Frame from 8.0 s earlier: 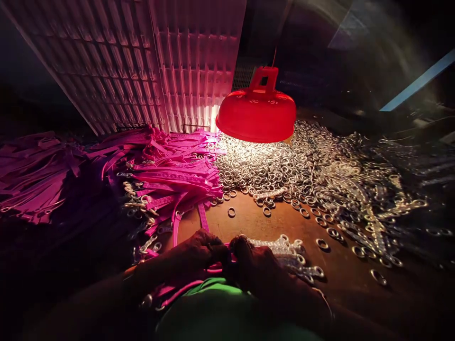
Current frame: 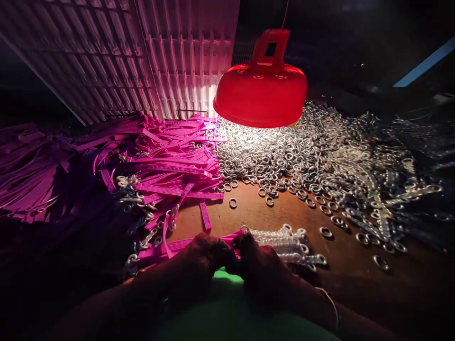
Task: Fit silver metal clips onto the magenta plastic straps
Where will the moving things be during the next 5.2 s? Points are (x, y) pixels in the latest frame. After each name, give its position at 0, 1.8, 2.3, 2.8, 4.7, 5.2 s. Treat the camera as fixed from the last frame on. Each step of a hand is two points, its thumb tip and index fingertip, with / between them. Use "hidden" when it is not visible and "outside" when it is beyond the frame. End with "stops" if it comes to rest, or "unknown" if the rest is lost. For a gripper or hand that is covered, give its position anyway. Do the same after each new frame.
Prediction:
magenta plastic strap: hidden hidden hidden (204, 208) (198, 210) (204, 233)
silver metal clip: hidden hidden hidden hidden (212, 193) (220, 199)
right hand: (236, 262)/(232, 254) (375, 187)/(372, 182) (359, 180)/(361, 187) unknown

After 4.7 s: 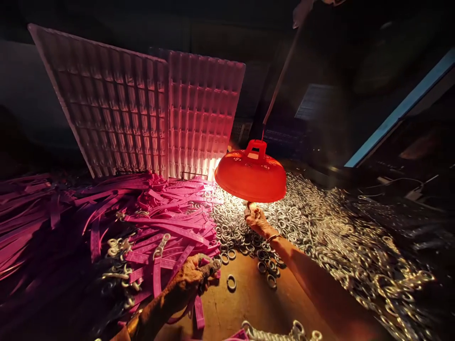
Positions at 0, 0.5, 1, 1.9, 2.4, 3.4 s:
magenta plastic strap: (193, 296) (200, 339) outside outside (200, 323) (206, 323)
silver metal clip: (210, 269) (220, 283) (216, 306) (213, 304) (220, 271) (230, 285)
left hand: (219, 261)/(214, 265) (232, 289)/(229, 291) (220, 317)/(217, 319) (214, 310)/(214, 324) (225, 268)/(228, 280) (241, 291)/(231, 300)
right hand: (243, 211)/(242, 210) (229, 274)/(222, 264) (224, 306)/(219, 287) (224, 321)/(227, 316) (259, 251)/(258, 253) (236, 280)/(241, 284)

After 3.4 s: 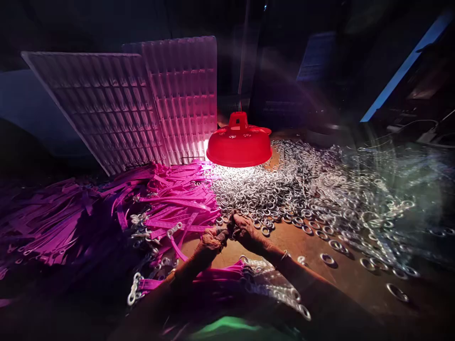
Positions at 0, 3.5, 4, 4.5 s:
silver metal clip: hidden (217, 225) (208, 227) (206, 224)
left hand: (231, 231)/(226, 240) (221, 232)/(219, 238) (214, 222)/(213, 225) (208, 221)/(209, 227)
right hand: (229, 227)/(233, 229) (219, 216)/(216, 221) (228, 181)/(223, 180) (227, 184)/(222, 186)

